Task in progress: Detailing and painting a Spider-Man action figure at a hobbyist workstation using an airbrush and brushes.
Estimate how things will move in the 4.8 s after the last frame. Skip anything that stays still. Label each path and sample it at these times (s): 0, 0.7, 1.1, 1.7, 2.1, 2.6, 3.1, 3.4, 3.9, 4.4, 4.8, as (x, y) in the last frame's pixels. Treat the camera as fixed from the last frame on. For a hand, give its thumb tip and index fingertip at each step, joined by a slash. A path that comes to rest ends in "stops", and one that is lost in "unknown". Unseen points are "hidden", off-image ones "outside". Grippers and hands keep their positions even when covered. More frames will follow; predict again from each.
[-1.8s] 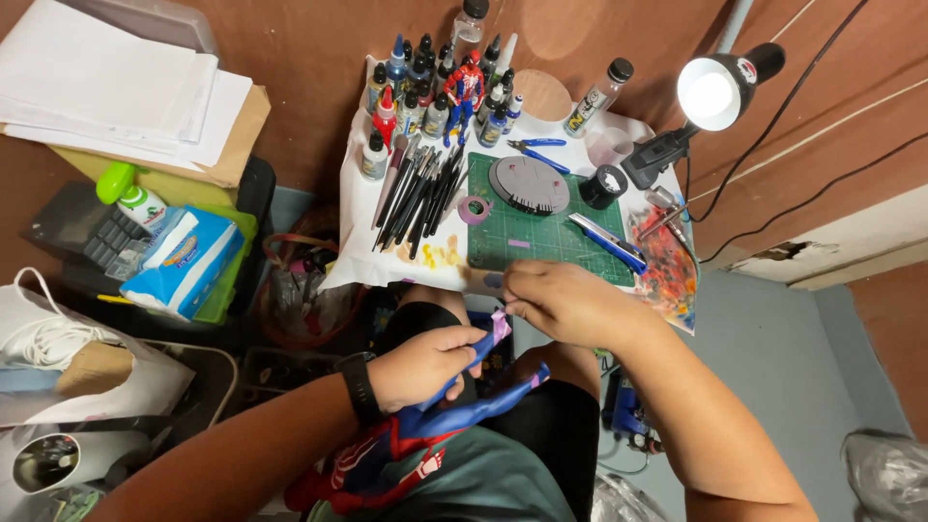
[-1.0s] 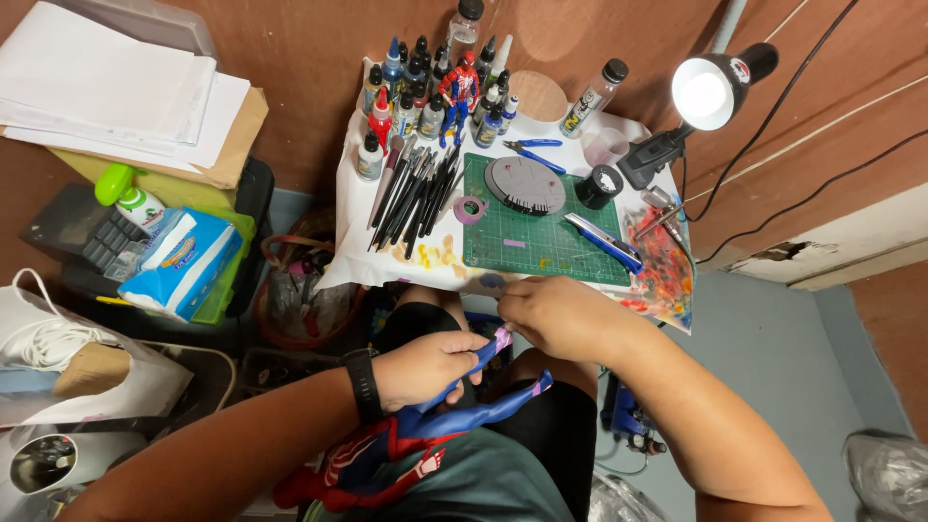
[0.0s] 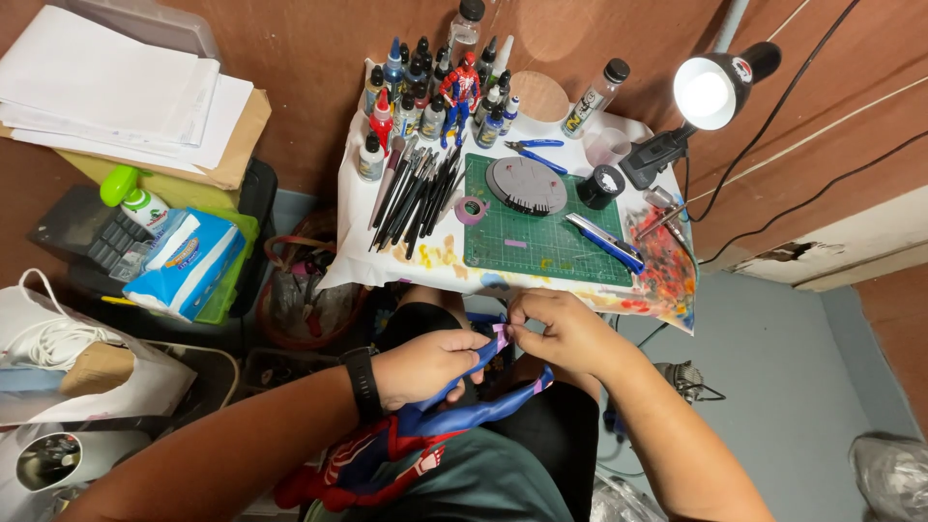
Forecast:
right hand: (512, 328)/(520, 332) (514, 332)/(512, 329) (516, 332)/(506, 333) (508, 342)/(507, 325) (510, 345)/(511, 321) (522, 320)/(523, 307) (516, 323)/(513, 325) stops

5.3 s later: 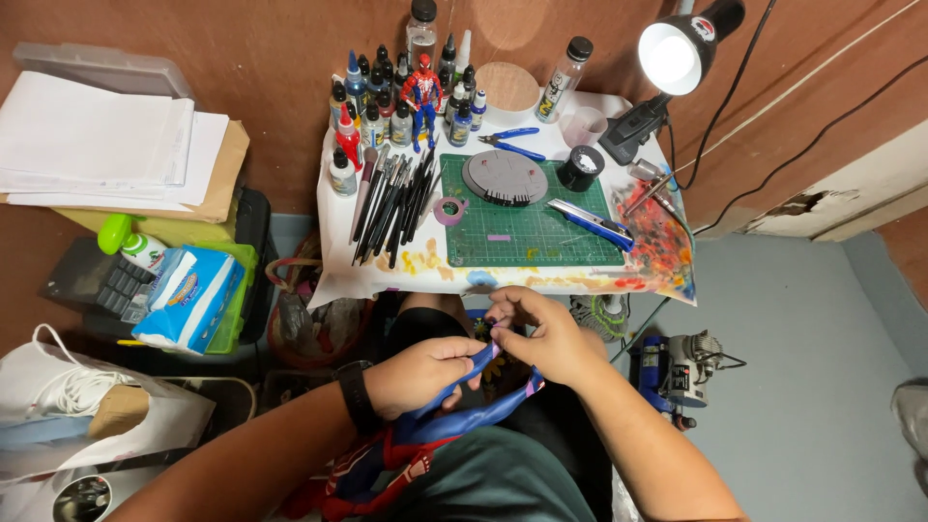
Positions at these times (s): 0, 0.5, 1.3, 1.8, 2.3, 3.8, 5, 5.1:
large Spider-Man action figure: (396, 439) (395, 442) (400, 444) (400, 445) (392, 421) (419, 420) (428, 383) (429, 381)
left hand: (468, 365)/(490, 356) (469, 368)/(486, 353) (471, 369)/(494, 358) (471, 372)/(495, 361) (446, 332)/(465, 334) (461, 318)/(487, 304) (536, 398)/(569, 357) (540, 402)/(575, 361)
right hand: (491, 331)/(489, 298) (513, 306)/(495, 298) (492, 309)/(487, 313) (494, 299)/(483, 312) (513, 305)/(503, 317) (501, 369)/(499, 376) (534, 371)/(521, 355) (533, 373)/(524, 354)

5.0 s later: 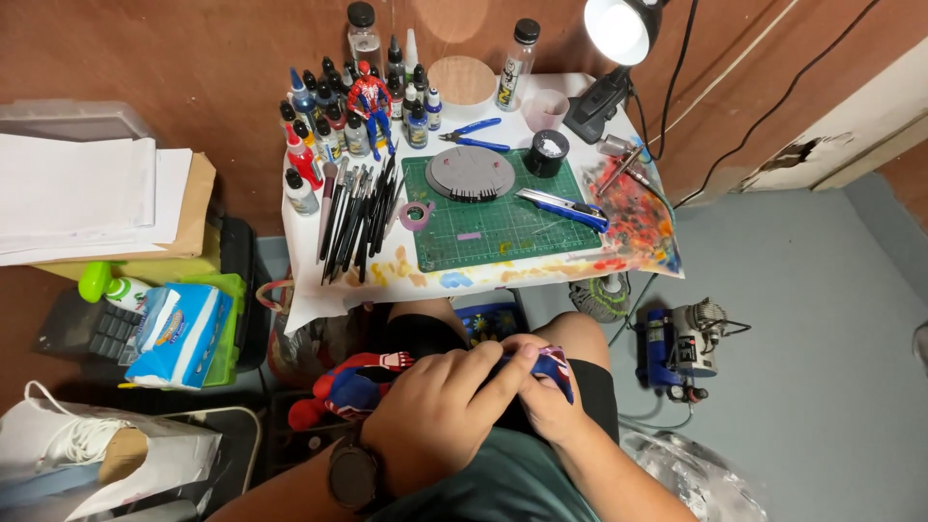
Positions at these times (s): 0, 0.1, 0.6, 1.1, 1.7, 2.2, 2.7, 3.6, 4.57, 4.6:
large Spider-Man action figure: (399, 391) (400, 389) (396, 387) (396, 384) (393, 370) (396, 363) (391, 363) (389, 357) (390, 318) (391, 318)
left hand: (501, 395)/(530, 349) (506, 398)/(537, 352) (503, 396)/(521, 341) (501, 383)/(518, 340) (503, 398)/(516, 360) (501, 400)/(533, 378) (506, 401)/(529, 380) (508, 400)/(531, 366) (515, 372)/(546, 345) (514, 374)/(547, 344)
right hand: (510, 364)/(500, 350) (510, 366)/(503, 348) (506, 364)/(505, 339) (505, 360)/(504, 337) (574, 368)/(514, 332) (560, 364)/(520, 336) (563, 360)/(519, 335) (558, 358)/(517, 332) (561, 350)/(536, 328) (561, 350)/(538, 329)

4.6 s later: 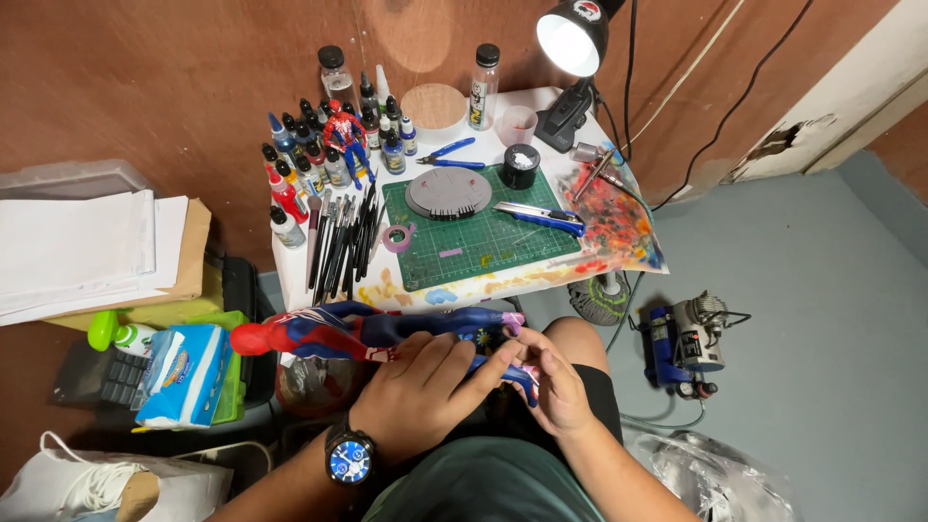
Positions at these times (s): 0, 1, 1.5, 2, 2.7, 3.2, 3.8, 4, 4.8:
large Spider-Man action figure: (371, 335) (365, 333) (365, 334) (366, 332) (364, 331) (356, 321) (344, 320) (344, 318) (417, 292)
left hand: (484, 377)/(513, 345) (486, 382)/(503, 356) (484, 378)/(506, 354) (482, 378)/(501, 354) (486, 381)/(503, 354) (500, 379)/(507, 358) (471, 391)/(495, 371) (486, 385)/(503, 360) (497, 379)/(502, 382)
right hand: (545, 353)/(521, 334) (539, 354)/(503, 338) (538, 354)/(501, 339) (538, 356)/(502, 341) (538, 356)/(502, 341) (536, 356)/(500, 342) (536, 357)/(501, 343) (535, 357)/(500, 342) (488, 352)/(468, 324)

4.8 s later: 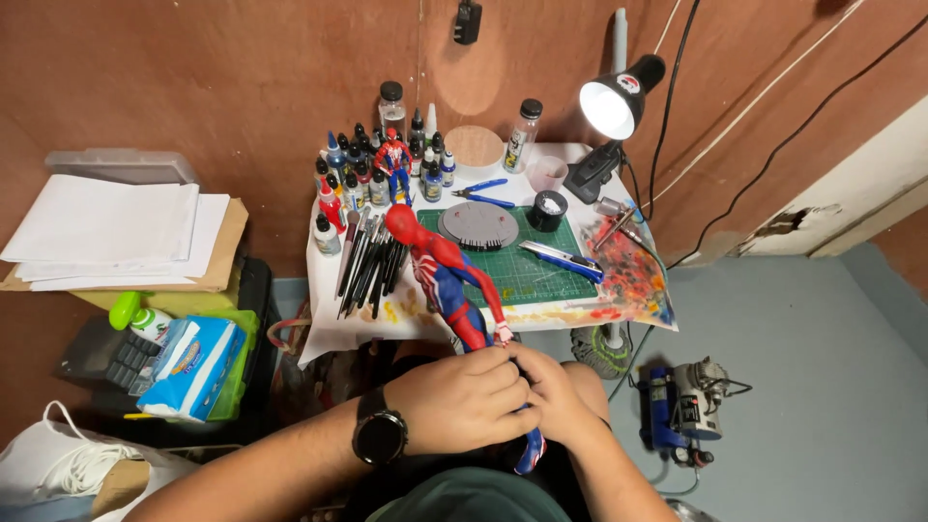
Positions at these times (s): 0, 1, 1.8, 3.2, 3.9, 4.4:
large Spider-Man action figure: (458, 312) (473, 327) (478, 254) (484, 213) (477, 218) (477, 218)
left hand: (526, 404)/(529, 408) (477, 377)/(484, 368) (477, 301)/(471, 286) (477, 249)/(465, 231) (478, 320)/(486, 321) (447, 427)/(453, 415)
right hand: (510, 380)/(490, 352) (489, 392)/(469, 349) (494, 345)/(501, 316) (504, 262)/(502, 265) (625, 233)/(621, 220) (632, 244)/(616, 218)

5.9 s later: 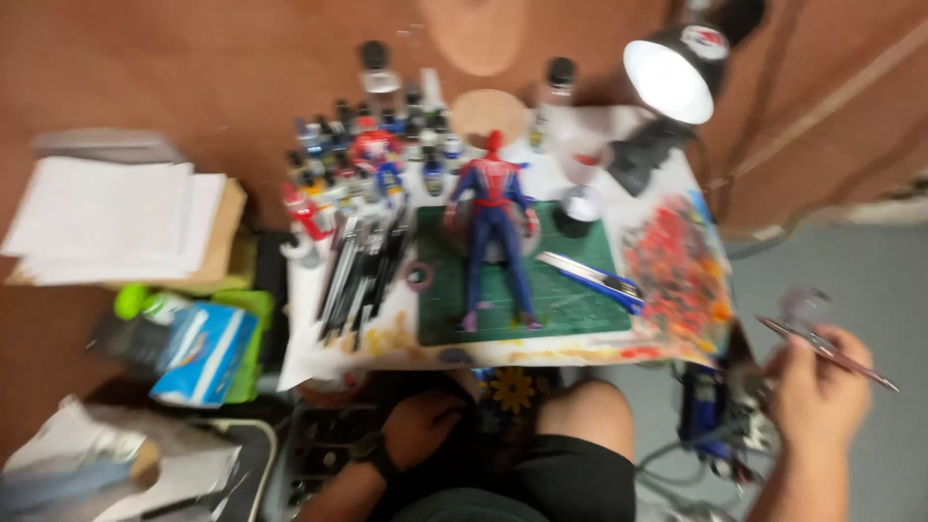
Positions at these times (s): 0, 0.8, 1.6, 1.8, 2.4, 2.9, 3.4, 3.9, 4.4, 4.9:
silver airbrush with red handle: (824, 348) (784, 351) (790, 361) (792, 361) (801, 368) (791, 367) (786, 365) (789, 362) (889, 428) (924, 479)
right hand: (797, 344)/(817, 330) (765, 347)/(776, 326) (770, 354)/(790, 337) (775, 355)/(787, 347) (793, 356)/(799, 363) (778, 355)/(789, 345) (769, 354)/(783, 343) (774, 357)/(781, 350) (877, 408)/(878, 409) (911, 459)/(907, 460)

